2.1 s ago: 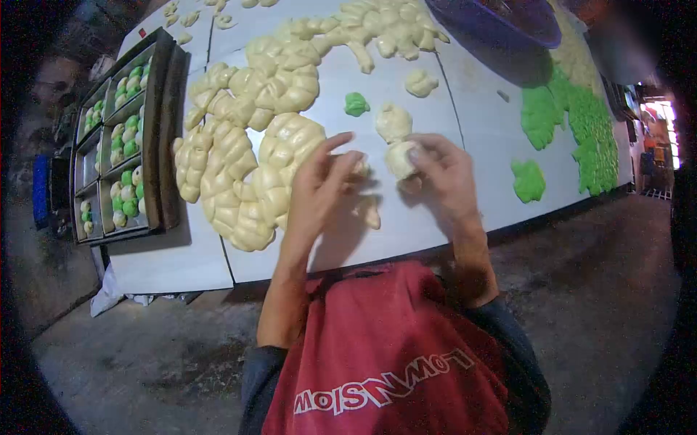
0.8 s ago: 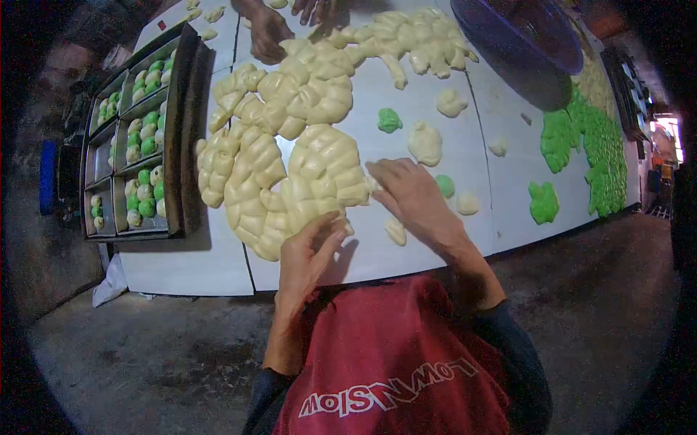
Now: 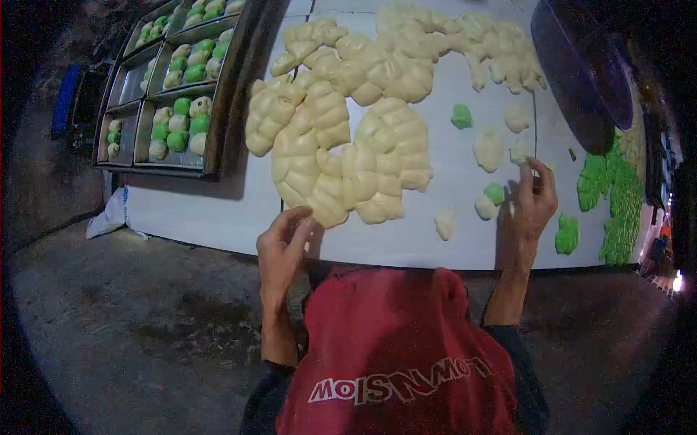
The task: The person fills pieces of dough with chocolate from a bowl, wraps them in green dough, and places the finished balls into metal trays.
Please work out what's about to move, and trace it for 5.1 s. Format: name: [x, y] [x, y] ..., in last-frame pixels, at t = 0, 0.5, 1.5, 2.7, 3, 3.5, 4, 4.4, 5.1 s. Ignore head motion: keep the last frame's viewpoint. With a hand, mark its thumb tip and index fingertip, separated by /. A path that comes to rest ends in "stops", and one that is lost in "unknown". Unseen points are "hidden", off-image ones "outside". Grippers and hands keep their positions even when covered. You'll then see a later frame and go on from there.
oblong cream dough piece: hidden [380, 211] [437, 304] [441, 229] [449, 225] [459, 217] [463, 214] [483, 207] [546, 127]
left hand: [308, 221]/[306, 212] [339, 219]/[336, 208] [371, 194]/[397, 184] [441, 242]/[448, 221] [435, 218]/[437, 203] [459, 241]/[458, 197] [466, 225]/[461, 209] [481, 216]/[476, 203] [467, 86]/[457, 80]
right hand: [521, 170]/[523, 161] [389, 218]/[409, 207] [441, 311]/[457, 319] [445, 241]/[444, 205] [477, 227]/[475, 210] [468, 239]/[471, 221] [483, 220]/[481, 208] [505, 218]/[508, 204] [546, 132]/[558, 119]

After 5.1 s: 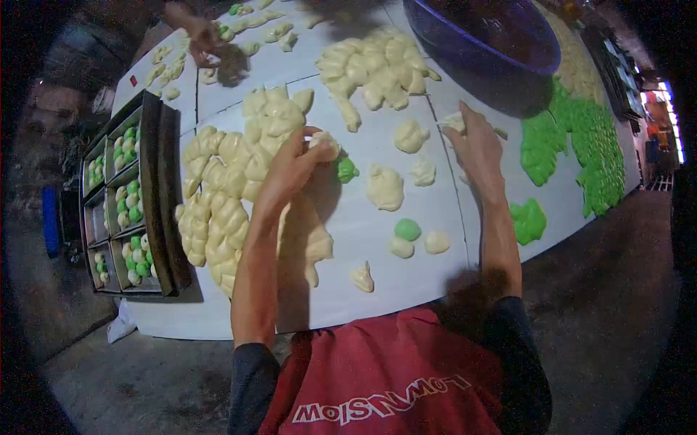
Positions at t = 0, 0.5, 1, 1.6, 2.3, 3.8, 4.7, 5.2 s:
cream dough piece: hidden hidden hidden hidden [305, 253] [317, 256] [323, 271] [324, 272]
left hand: [326, 144]/[323, 136] [322, 139]/[306, 119] [316, 158]/[302, 139] [219, 300]/[217, 297] [231, 287]/[224, 279] [309, 232]/[318, 224] [310, 243]/[320, 234] [311, 252]/[322, 245]
right hand: [450, 132]/[461, 108] [465, 136]/[476, 118] [436, 180]/[439, 167] [317, 286]/[322, 269] [313, 248]/[320, 242] [327, 271]/[331, 264] [316, 274]/[331, 270] [318, 274]/[330, 259]

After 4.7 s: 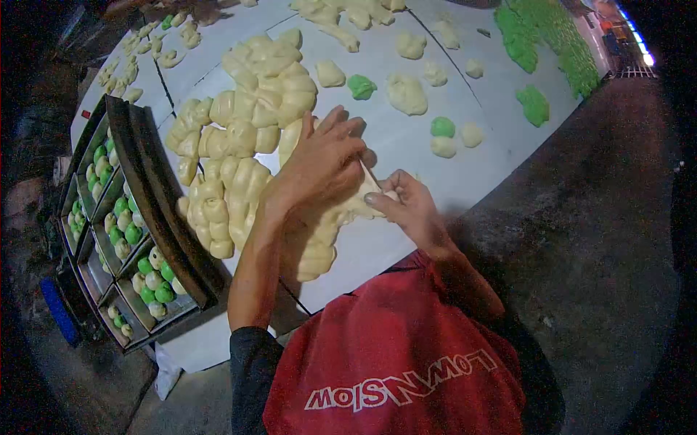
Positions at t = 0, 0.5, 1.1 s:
cream dough piece: [379, 195] [382, 194] [392, 201]
left hand: [354, 169]/[361, 156] [357, 180]/[366, 169] [357, 204]/[372, 140]
right hand: [372, 201]/[383, 194] [376, 200]/[379, 181] [372, 209]/[381, 189]

